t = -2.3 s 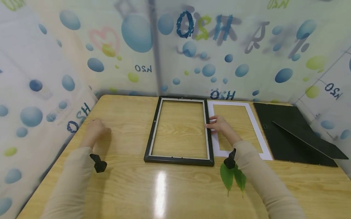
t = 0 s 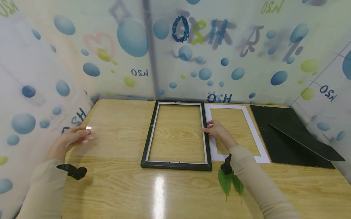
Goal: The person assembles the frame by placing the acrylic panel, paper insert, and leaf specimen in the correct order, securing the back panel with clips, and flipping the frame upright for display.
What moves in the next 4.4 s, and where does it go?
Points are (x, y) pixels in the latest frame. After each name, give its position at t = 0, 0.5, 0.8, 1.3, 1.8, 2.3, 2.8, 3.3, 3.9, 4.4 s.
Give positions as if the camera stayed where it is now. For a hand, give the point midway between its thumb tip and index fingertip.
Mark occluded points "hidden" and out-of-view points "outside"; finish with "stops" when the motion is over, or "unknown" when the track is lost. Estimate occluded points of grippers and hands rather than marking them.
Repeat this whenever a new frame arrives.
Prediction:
clear acrylic panel: (116, 127) (118, 125) (130, 125) (150, 125) (168, 127) (174, 129) (177, 130) stops
left hand: (89, 130) (94, 129) (105, 129) (126, 129) (143, 129) (150, 131) (152, 133) (152, 132) (151, 131) (148, 128)

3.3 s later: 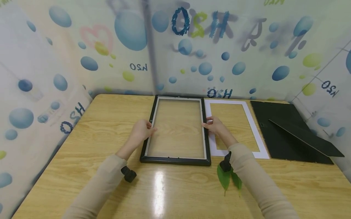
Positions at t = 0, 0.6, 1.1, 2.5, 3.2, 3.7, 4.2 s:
left hand: (151, 128) (150, 127) (148, 124) (149, 119) stops
right hand: (201, 121) (202, 121) (201, 121) (201, 122) (208, 124) (233, 123) (253, 130)

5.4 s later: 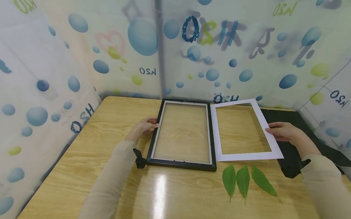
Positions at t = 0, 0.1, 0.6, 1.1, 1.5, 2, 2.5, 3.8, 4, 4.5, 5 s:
white paper mat insert: (242, 129) (242, 128) (245, 126) (242, 123) (228, 127) (205, 127) (189, 127) (184, 130) stops
right hand: (264, 128) (264, 127) (267, 121) (267, 121) (249, 124) (224, 124) (208, 127) (204, 133) (205, 133) (210, 131) (218, 145)

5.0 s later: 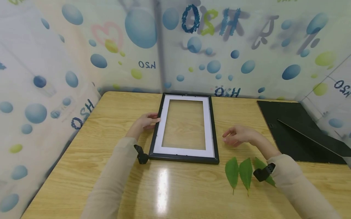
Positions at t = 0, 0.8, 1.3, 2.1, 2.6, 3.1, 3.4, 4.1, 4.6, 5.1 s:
green leaf: (232, 172) (232, 173) (233, 171) (234, 158) (227, 146) (211, 132) (201, 123) (186, 114) (179, 111) (179, 110)
right hand: (220, 139) (229, 160) (229, 160) (227, 147) (219, 135) (204, 123) (194, 116) (180, 104) (173, 100) (180, 94)

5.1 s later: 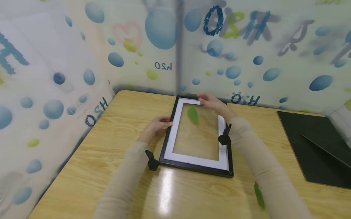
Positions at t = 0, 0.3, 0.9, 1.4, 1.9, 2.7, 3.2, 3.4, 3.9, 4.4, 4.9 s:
green leaf: (286, 192) (286, 192) (286, 192) (286, 192) (289, 195) (292, 186) (276, 163) (268, 159) (255, 149) (236, 132) (219, 121)
right hand: (195, 98) (204, 103) (232, 125) (257, 154) (271, 174) (277, 169) (260, 148) (255, 144) (244, 136) (228, 120) (216, 108)

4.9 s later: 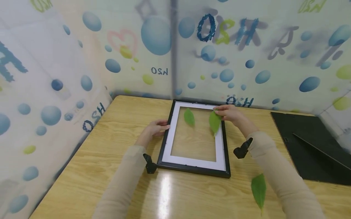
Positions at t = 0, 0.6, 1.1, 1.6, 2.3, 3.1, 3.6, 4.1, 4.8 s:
green leaf: (214, 122) (207, 118) stops
right hand: (212, 110) (207, 107) (208, 105) (217, 105) (231, 125) (245, 153) (252, 171) (254, 178) (250, 174)

